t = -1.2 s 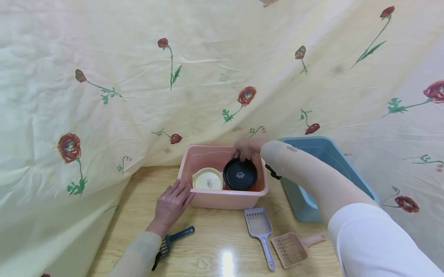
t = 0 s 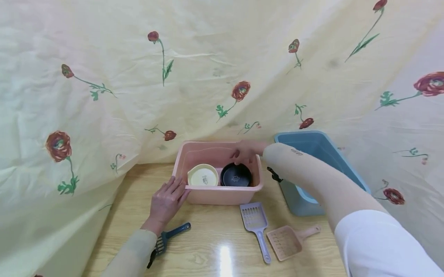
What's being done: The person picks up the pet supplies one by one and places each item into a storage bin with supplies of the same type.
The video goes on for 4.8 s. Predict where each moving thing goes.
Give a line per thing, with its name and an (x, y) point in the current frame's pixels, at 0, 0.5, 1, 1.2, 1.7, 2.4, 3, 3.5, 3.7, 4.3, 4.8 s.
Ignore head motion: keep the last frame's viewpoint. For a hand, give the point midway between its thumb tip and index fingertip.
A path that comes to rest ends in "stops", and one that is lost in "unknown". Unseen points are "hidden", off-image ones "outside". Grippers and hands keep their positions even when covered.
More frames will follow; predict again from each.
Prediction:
right hand: (240, 160) (258, 162) (281, 171) (287, 176) (293, 186) (276, 207) (271, 213) (269, 226) (269, 229) (266, 239) (261, 240)

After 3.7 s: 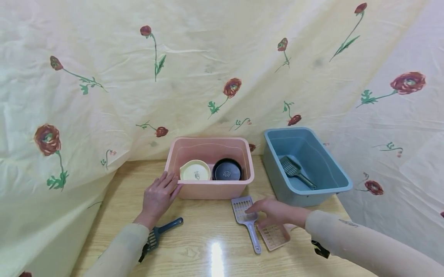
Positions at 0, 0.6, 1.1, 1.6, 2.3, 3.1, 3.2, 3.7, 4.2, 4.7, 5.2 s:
lavender litter scoop: (248, 219) (247, 219) (246, 219) (244, 220) (245, 221) (247, 220) (248, 220) (248, 219) (247, 222) (230, 224) (233, 212)
right hand: (259, 221) (256, 230) (252, 232) (248, 238) (247, 238) (246, 235) (247, 234) (245, 236) (244, 235) (231, 234) (233, 214)

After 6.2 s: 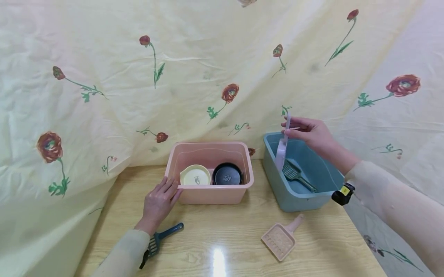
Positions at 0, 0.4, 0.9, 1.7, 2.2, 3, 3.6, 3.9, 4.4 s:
lavender litter scoop: (283, 145) (292, 150) (303, 165) (295, 185) stops
right hand: (291, 125) (299, 130) (304, 145) (294, 159) (292, 171) (285, 201) (286, 208) (285, 213) (286, 223)

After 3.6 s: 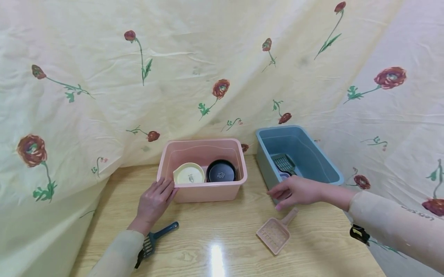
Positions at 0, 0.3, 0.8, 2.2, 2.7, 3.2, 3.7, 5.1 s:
pink litter scoop: (276, 232) (276, 232) (276, 232) (276, 232) (277, 232) (276, 235) (275, 235) (241, 213)
right hand: (279, 203) (279, 207) (279, 218) (294, 230) (294, 229) (292, 229) (288, 226) (252, 208)

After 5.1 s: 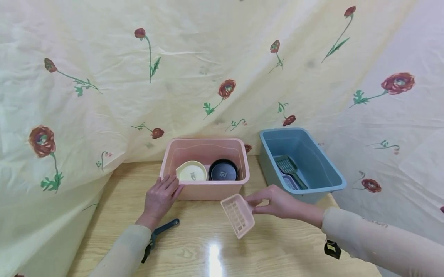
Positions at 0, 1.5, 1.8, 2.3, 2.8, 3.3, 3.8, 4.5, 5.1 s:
pink litter scoop: (243, 212) (285, 148) (279, 162) stops
left hand: (189, 182) (189, 183) (189, 183) (189, 184) (181, 185) (170, 206) (168, 219) (169, 225) (171, 225)
right hand: (254, 208) (298, 153) (301, 155) (301, 164) (313, 170) (322, 175) (324, 180) (332, 182) (334, 182)

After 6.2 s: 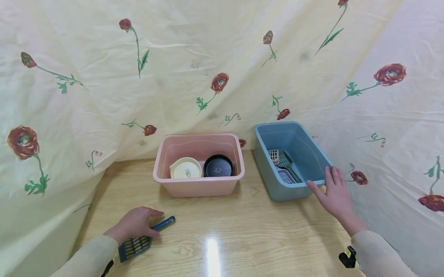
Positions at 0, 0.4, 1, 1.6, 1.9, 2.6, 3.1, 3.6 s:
dark blue litter scoop: (143, 240) (144, 240) (149, 235) (164, 230) (177, 227) (212, 206) (246, 169) hidden
left hand: (169, 226) (169, 232) (174, 232) (186, 228) (199, 224) (229, 194) (258, 149) unknown

